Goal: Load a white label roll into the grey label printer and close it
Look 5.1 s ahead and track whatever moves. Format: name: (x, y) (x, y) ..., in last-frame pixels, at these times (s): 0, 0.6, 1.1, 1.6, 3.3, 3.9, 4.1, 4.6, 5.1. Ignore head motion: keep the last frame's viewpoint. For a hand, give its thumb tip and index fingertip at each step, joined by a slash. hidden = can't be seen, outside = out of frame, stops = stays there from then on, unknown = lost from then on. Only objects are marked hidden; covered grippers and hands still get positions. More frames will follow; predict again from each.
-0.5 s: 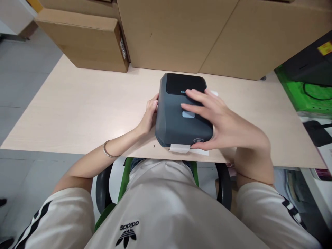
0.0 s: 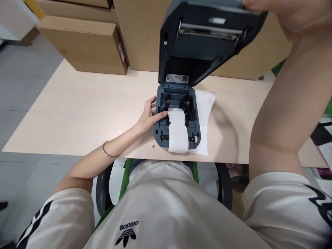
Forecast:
small narrow white label roll: (176, 113) (176, 113) (176, 110) (247, 72) hidden (220, 100) stops
large wide white label roll: (205, 100) (205, 100) (205, 100) (205, 100) (229, 92) (175, 91) (173, 97) (174, 105) (176, 105)
left hand: (166, 112)/(158, 96) (160, 110)/(164, 94) (160, 110)/(164, 95) (161, 110)/(165, 93) (160, 111)/(165, 93) (160, 111)/(164, 92) (160, 111)/(164, 93) (161, 110)/(165, 92) (160, 111)/(161, 94)

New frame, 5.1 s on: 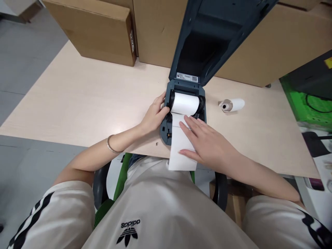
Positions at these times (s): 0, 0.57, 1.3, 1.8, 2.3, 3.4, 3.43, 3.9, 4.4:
grey label printer with hinged lid: (184, 109) (184, 109) (185, 109) (187, 107) (191, 111) (188, 112) (188, 111) (185, 108) (186, 108)
left hand: (167, 109)/(169, 91) (171, 107)/(168, 91) (166, 100)/(169, 90) (155, 90)/(168, 91) (158, 98)/(165, 89) (161, 98)/(164, 86) (161, 97)/(164, 86) (169, 104)/(164, 89) (171, 108)/(163, 88)
right hand: (177, 150)/(178, 123) (190, 156)/(181, 127) (305, 27)/(255, 39) (225, 64)/(214, 33) (198, 133)/(187, 84) (190, 143)/(175, 115) (191, 143)/(174, 116) unknown

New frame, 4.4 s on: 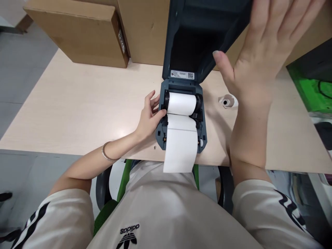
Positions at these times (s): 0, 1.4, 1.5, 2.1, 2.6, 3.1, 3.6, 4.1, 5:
small narrow white label roll: (229, 101) (229, 101) (229, 101) (235, 99) (232, 94) hidden (186, 104) (183, 107) (180, 109)
large wide white label roll: (182, 104) (214, 89) (211, 92) (214, 93) stops
right hand: (200, 65)/outside (209, 101)/(210, 85) (204, 102)/(202, 87) (240, 98)/(239, 97) (225, 100)/(225, 100) (191, 103)/(201, 98) (176, 113)/(181, 115) unknown

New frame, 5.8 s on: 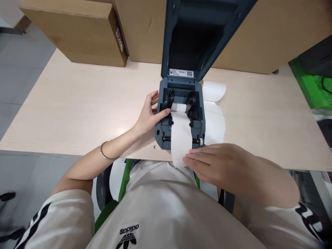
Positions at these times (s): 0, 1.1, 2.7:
left hand: (170, 111)/(161, 91) (173, 161)/(186, 171) (179, 171)/(189, 167)

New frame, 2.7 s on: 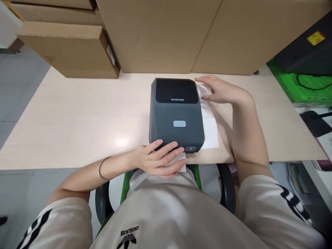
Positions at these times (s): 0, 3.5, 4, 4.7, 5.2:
small narrow white label roll: hidden (173, 113) (173, 113) (168, 106) (165, 108)
left hand: (176, 173)/(185, 169) (160, 116)/(157, 98) (157, 115)/(157, 97) (154, 115)/(158, 95) (154, 113)/(159, 104)
right hand: (196, 97)/(191, 80) (223, 81)/(230, 16) unknown

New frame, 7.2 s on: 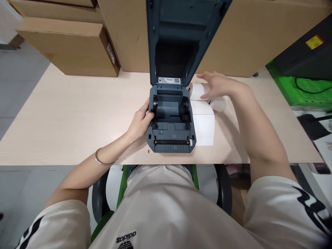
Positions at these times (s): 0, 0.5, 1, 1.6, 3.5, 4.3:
large wide white label roll: (200, 91) (188, 95) (171, 101) (168, 108) hidden hidden
left hand: (153, 114)/(156, 96) (153, 114)/(157, 94) (153, 114)/(157, 95) (154, 114)/(159, 96) (138, 103)/(153, 90) (161, 122)/(158, 87)

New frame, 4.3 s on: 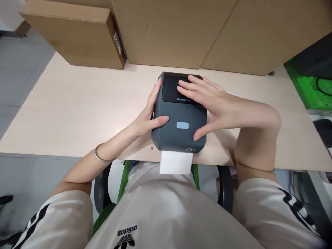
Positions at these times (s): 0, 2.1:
left hand: (168, 119)/(166, 81) (163, 115)/(154, 87)
right hand: (189, 138)/(173, 89) (217, 68)/outside

